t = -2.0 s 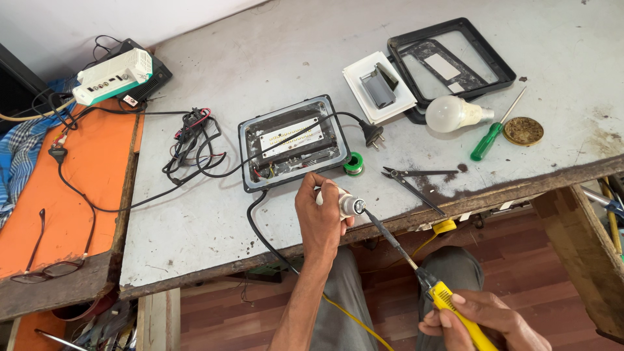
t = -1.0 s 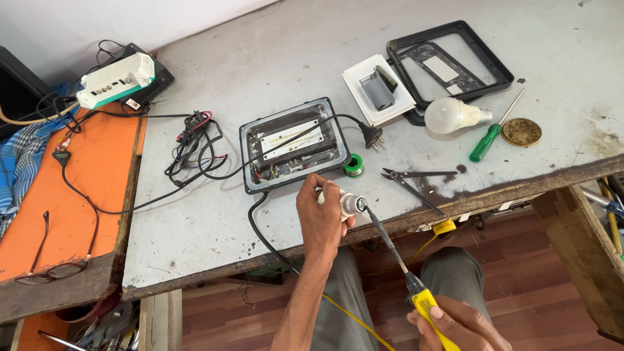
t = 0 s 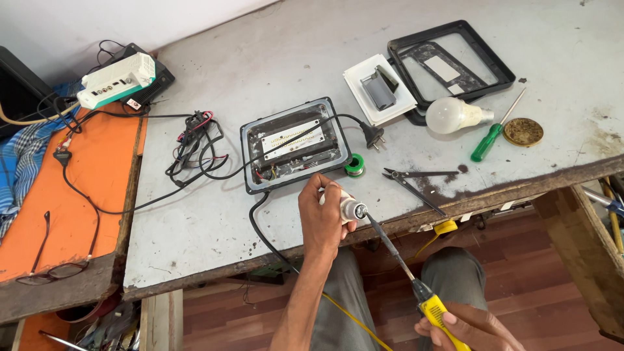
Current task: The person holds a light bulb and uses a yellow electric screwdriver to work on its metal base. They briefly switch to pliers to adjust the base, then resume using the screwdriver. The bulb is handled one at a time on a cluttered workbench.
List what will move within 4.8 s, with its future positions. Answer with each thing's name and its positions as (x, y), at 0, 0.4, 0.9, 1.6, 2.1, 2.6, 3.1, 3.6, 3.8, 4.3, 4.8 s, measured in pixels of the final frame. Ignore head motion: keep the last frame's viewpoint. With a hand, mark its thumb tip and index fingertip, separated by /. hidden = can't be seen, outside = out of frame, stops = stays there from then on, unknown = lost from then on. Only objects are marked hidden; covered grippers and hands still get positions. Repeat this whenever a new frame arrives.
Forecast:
yellow soldering iron: (433, 308) (435, 303) (428, 305) (440, 300) (451, 292) (454, 291) (458, 287) (459, 284) (459, 281) (471, 270) (470, 272)
left hand: (337, 184)/(339, 194) (337, 183)/(339, 194) (338, 185)/(340, 193) (337, 184)/(338, 193) (336, 183)/(338, 193) (337, 183)/(339, 192) (336, 184)/(340, 195) (337, 185)/(339, 195) (338, 184)/(338, 194) (371, 197)/(341, 192) (365, 195)/(350, 183)
right hand: (443, 334)/(443, 315) (442, 319)/(448, 300) (427, 316)/(445, 304) (453, 313)/(460, 298) (475, 298)/(475, 300) (481, 297)/(473, 294) (485, 289)/(477, 291) (484, 290)/(477, 284) (483, 287)/(477, 282) (494, 277)/(488, 272) (494, 279)/(489, 276)

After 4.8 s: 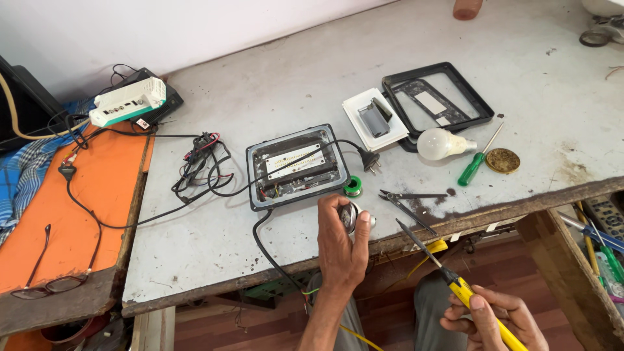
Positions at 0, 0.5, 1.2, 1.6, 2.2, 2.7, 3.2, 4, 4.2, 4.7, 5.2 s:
white bulb body with metal base, no dome: (351, 217) (347, 222) (327, 221) (324, 224) (323, 224) (327, 222) (333, 202) stops
yellow soldering iron: (460, 289) (461, 298) (430, 302) (428, 304) (421, 304) (429, 301) (430, 268) (428, 265) (427, 262) (429, 262) (433, 261)
left hand: (364, 212)/(350, 201) (326, 212)/(345, 204) (298, 207)/(322, 205) (300, 208)/(321, 208) (300, 208)/(321, 210) (304, 204)/(326, 207) (312, 183)/(334, 190) (313, 182)/(333, 186) (312, 183)/(333, 187) (315, 184)/(335, 188) (319, 186)/(338, 191)
right hand: (482, 294)/(477, 292) (480, 306)/(483, 306) (450, 313)/(452, 304) (448, 313)/(449, 305) (441, 310)/(441, 304) (446, 307)/(442, 301) (445, 275)/(443, 265) (443, 276)/(441, 264) (444, 272)/(440, 262) (446, 269)/(441, 261) (449, 269)/(445, 258)

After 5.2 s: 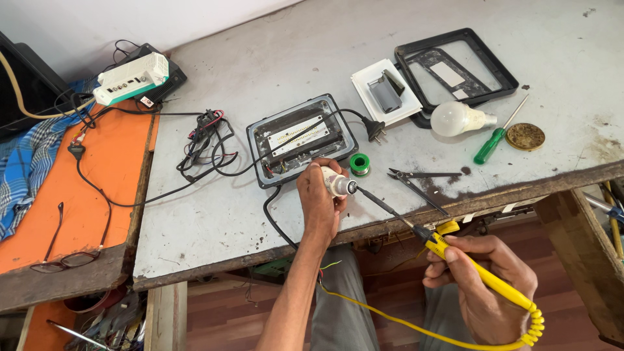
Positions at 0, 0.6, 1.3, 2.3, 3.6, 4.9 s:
yellow soldering iron: (437, 244) (435, 243) (436, 243) (443, 238) (430, 253) (425, 256)
right hand: (454, 252)/(450, 241) (451, 254)/(450, 244) (450, 254)/(449, 242) (464, 242)/(454, 236) (446, 261)/(443, 251) (436, 265)/(439, 256)

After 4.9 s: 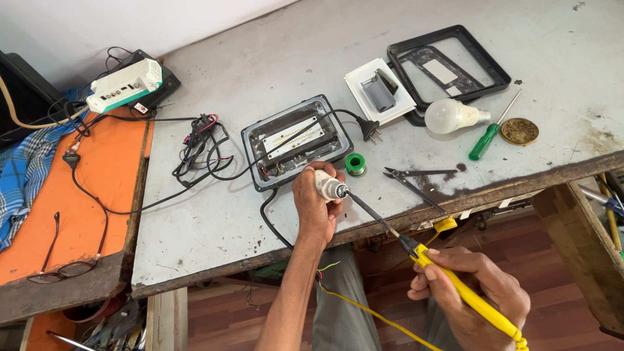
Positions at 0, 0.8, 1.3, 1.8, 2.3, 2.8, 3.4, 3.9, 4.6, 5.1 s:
white bulb body with metal base, no dome: (330, 186) (309, 192) (314, 197) (315, 197) (318, 196) (320, 199) (321, 199) (322, 197) stops
yellow soldering iron: (421, 255) (475, 256) (412, 279) (402, 276) (399, 281) (414, 266) (402, 286) (407, 282) (406, 284) (401, 288)
left hand: (311, 168)/(332, 174) (285, 180)/(308, 182) (294, 179)/(317, 186) (294, 179)/(318, 186) (295, 178)/(318, 184) (299, 179)/(321, 186) (298, 177)/(322, 185) (301, 177)/(323, 184) stops
right hand: (432, 265)/(435, 255) (498, 265)/(497, 259) (425, 287)/(428, 277) (412, 284)/(418, 275) (404, 293)/(409, 280) (412, 279)/(420, 268) (405, 291)/(415, 286) (422, 289)/(424, 282) (409, 295)/(416, 284) (395, 304)/(407, 288)

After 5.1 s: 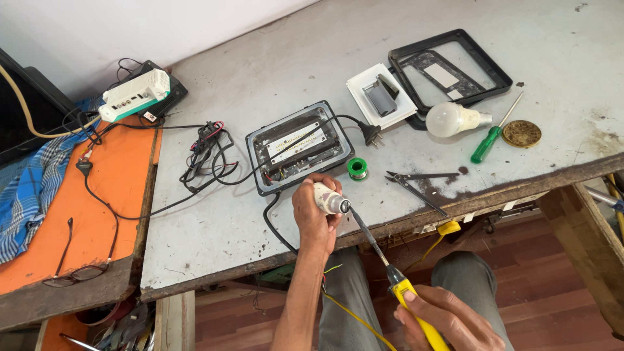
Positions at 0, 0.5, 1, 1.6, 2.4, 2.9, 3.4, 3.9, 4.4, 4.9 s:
yellow soldering iron: (404, 291) (402, 290) (419, 283) (413, 288) (417, 284) (415, 284) (410, 284) (407, 285) (423, 280) (412, 290)
right hand: (398, 306)/(410, 290) (397, 304)/(406, 293) (423, 294)/(430, 283) (420, 295)/(425, 291) (424, 293)/(429, 290) (420, 294)/(424, 285) (413, 299)/(418, 287) (404, 301)/(410, 288) (431, 288)/(437, 281) (415, 298)/(422, 289)

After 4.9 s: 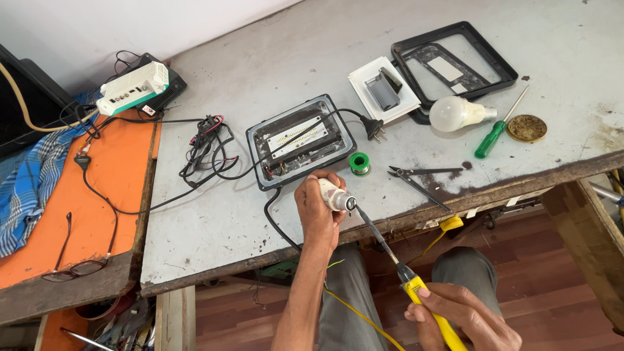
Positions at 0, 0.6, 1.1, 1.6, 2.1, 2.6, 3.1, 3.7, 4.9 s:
right hand: (417, 295)/(425, 287) (409, 302)/(418, 291) (405, 301)/(412, 293) (399, 298)/(405, 291) (424, 298)/(431, 289) (410, 304)/(419, 294) (402, 303)/(409, 295) (398, 299)/(404, 292) (408, 302)/(418, 295)

